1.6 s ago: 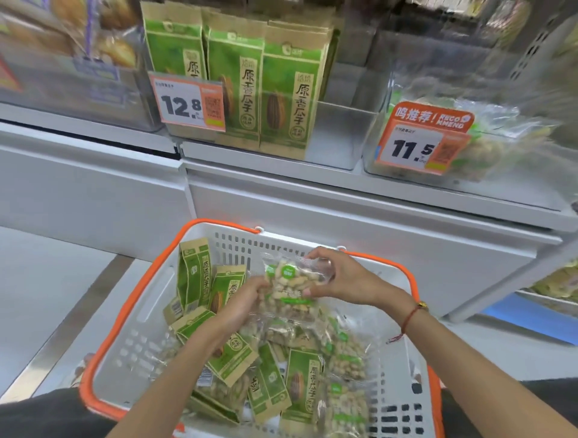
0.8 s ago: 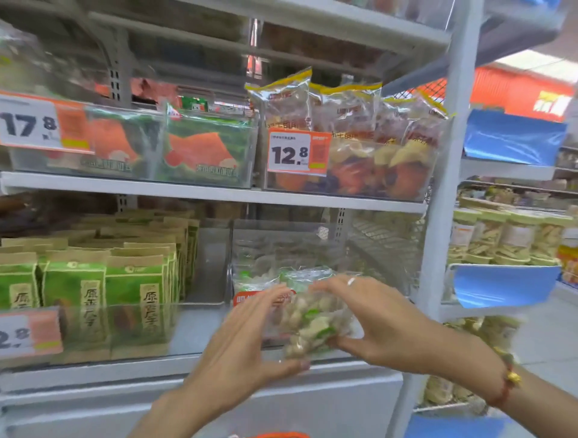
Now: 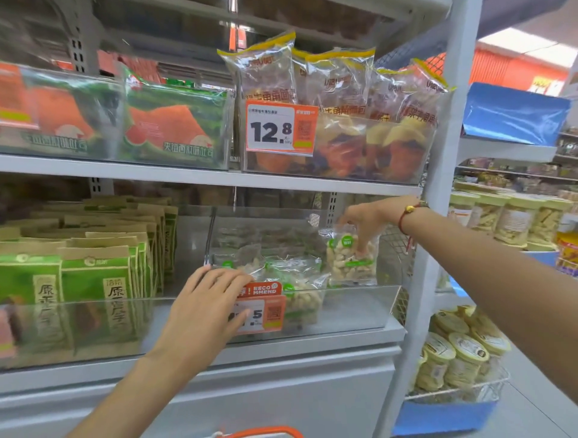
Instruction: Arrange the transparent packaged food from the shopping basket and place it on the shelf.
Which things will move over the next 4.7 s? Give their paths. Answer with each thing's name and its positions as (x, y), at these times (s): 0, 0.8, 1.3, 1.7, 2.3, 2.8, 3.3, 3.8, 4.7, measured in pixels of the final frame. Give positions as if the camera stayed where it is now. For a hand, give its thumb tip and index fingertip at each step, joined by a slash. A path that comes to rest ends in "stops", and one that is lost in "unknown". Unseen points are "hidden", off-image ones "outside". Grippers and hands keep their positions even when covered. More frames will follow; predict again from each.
clear bag of peanuts: (350, 256) (346, 297) (339, 299) (344, 303) stops
left hand: (250, 320)/(249, 284) (250, 322)/(248, 284) (232, 337)/(237, 299) outside/(190, 420) outside outside outside outside outside
right hand: (355, 257)/(335, 222) (334, 286)/(323, 272) (316, 293)/(306, 278) outside outside outside outside outside outside

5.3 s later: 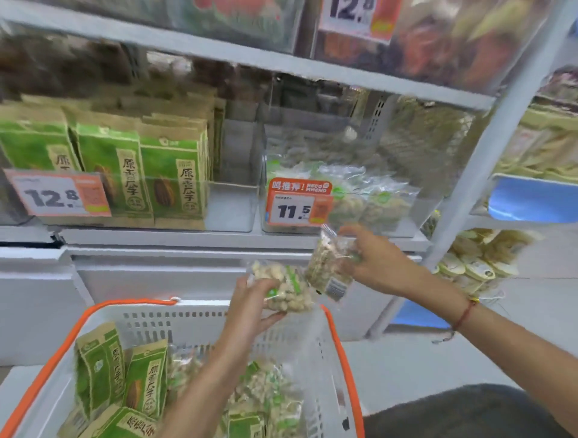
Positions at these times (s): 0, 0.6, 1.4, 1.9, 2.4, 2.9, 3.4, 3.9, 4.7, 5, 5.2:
clear bag of peanuts: (283, 286) (421, 145) (425, 165) (408, 153) (397, 188) (397, 189) (395, 183) hidden hidden hidden hidden
clear bag of peanuts: (331, 264) (497, 146) (452, 171) (449, 151) (459, 144) (417, 149) (401, 166) hidden hidden hidden hidden
clear bag of peanuts: (269, 381) hidden hidden hidden hidden hidden hidden hidden (252, 380) (246, 380) (235, 383)
left hand: (280, 277)/(275, 266) (407, 140)/(399, 139) (423, 145)/(409, 148) (430, 131)/(424, 153) (398, 191)/(396, 180) (400, 184)/(396, 180) (393, 173)/(385, 162) (377, 187)/(381, 173) (186, 418)/(189, 392) (187, 415)/(187, 418) (200, 387)/(201, 394)
right hand: (338, 259)/(338, 229) (490, 157)/(522, 138) (442, 164)/(445, 153) (419, 161)/(442, 121) (449, 142)/(463, 128) (417, 147)/(415, 139) (389, 171)/(383, 167) (412, 190)/(403, 190) (262, 393)/(271, 368) (248, 390)/(270, 369) (241, 404)/(251, 376)

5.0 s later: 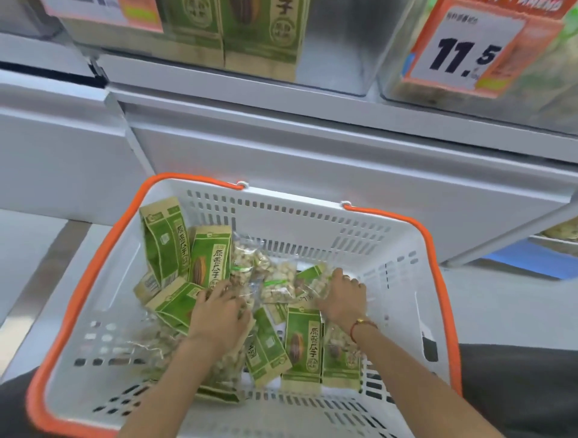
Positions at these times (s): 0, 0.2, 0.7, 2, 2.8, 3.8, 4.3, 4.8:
clear bag of peanuts: (316, 286) (311, 291) (350, 229) outside outside hidden hidden hidden
pair of clear peanut bags: (341, 348) (341, 348) (341, 348) (341, 348) (341, 348) (341, 348) (341, 343) (331, 355)
left hand: (252, 304)/(250, 305) (266, 282)/(265, 287) (365, 223)/(356, 193) outside outside (300, 272)/(301, 263) (279, 292)/(292, 273) (274, 287)/(289, 266)
right hand: (309, 293)/(333, 277) (306, 306)/(316, 282) (372, 214)/(357, 208) outside outside (369, 283)/(363, 277) (333, 331)/(342, 315) (336, 352)/(334, 338)

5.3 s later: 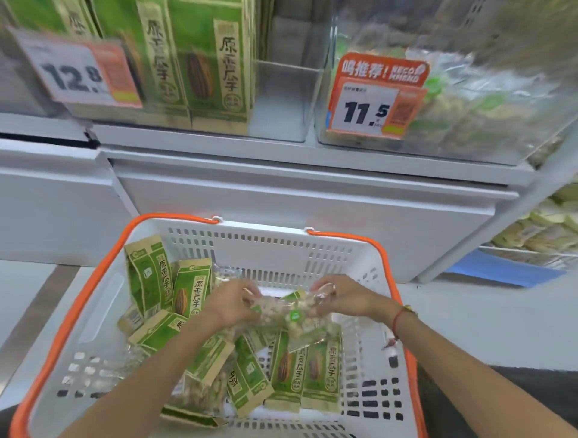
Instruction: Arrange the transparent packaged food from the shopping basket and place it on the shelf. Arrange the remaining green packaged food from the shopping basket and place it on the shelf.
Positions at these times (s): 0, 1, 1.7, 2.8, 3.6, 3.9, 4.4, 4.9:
pair of clear peanut bags: (294, 318) (393, 61) outside outside outside outside outside outside
left hand: (260, 321)/(263, 294) (377, 98)/(349, 84) outside outside outside outside outside (205, 257)/(211, 248)
right hand: (310, 313)/(309, 296) (388, 92)/(391, 32) outside outside (364, 2)/outside outside (396, 15)/outside (282, 286)/(274, 273)

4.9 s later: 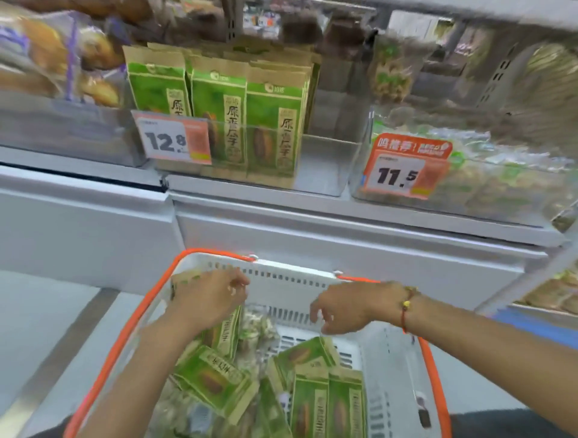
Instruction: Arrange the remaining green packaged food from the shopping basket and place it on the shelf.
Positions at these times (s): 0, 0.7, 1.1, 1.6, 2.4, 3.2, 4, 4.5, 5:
green sunflower seed packets: (214, 381) (224, 370) (201, 322) (196, 321) (287, 232) outside (310, 75) (323, 88) (319, 95)
left hand: (246, 293)/(251, 284) (196, 353)/(184, 370) (203, 312)/(197, 306) (180, 300)/(181, 298) (280, 258)/(275, 222) (307, 119)/(303, 41) (303, 113)/(294, 53) (299, 113)/(293, 69) (299, 114)/(294, 72)
right hand: (314, 326)/(305, 313) (234, 380)/(241, 364) (233, 346)/(225, 325) (223, 332)/(233, 323) (296, 242)/(316, 170) (384, 82)/(380, 40) (332, 94)/(335, 64) (335, 77)/(324, 44) (336, 78)/(333, 51)

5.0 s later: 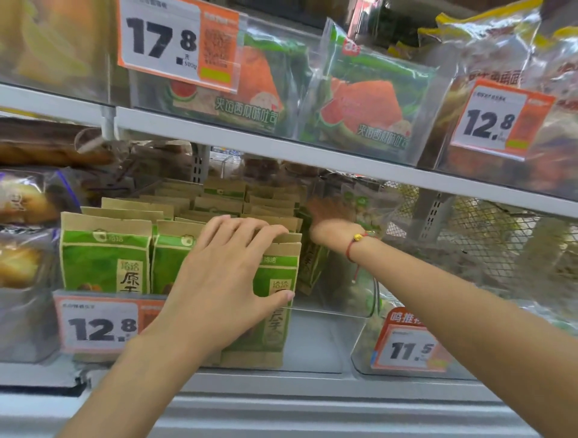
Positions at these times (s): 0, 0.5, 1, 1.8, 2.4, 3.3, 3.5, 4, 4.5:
green sunflower seed packets: (310, 253) (311, 246) (306, 249) (306, 248) (312, 250) (308, 249) (314, 252) (328, 256) hidden
left hand: (302, 293)/(286, 236) (312, 274)/(292, 229) (278, 192)/(272, 191) (259, 191)/(258, 189) (303, 273)/(289, 212) (302, 272)/(286, 212) (301, 278)/(292, 214) outside outside
right hand: (315, 224)/(308, 199) (308, 230)/(303, 199) (315, 230)/(314, 202) (301, 244)/(292, 198) (304, 246)/(298, 211) (313, 239)/(309, 193) (326, 243)/(324, 216) outside outside

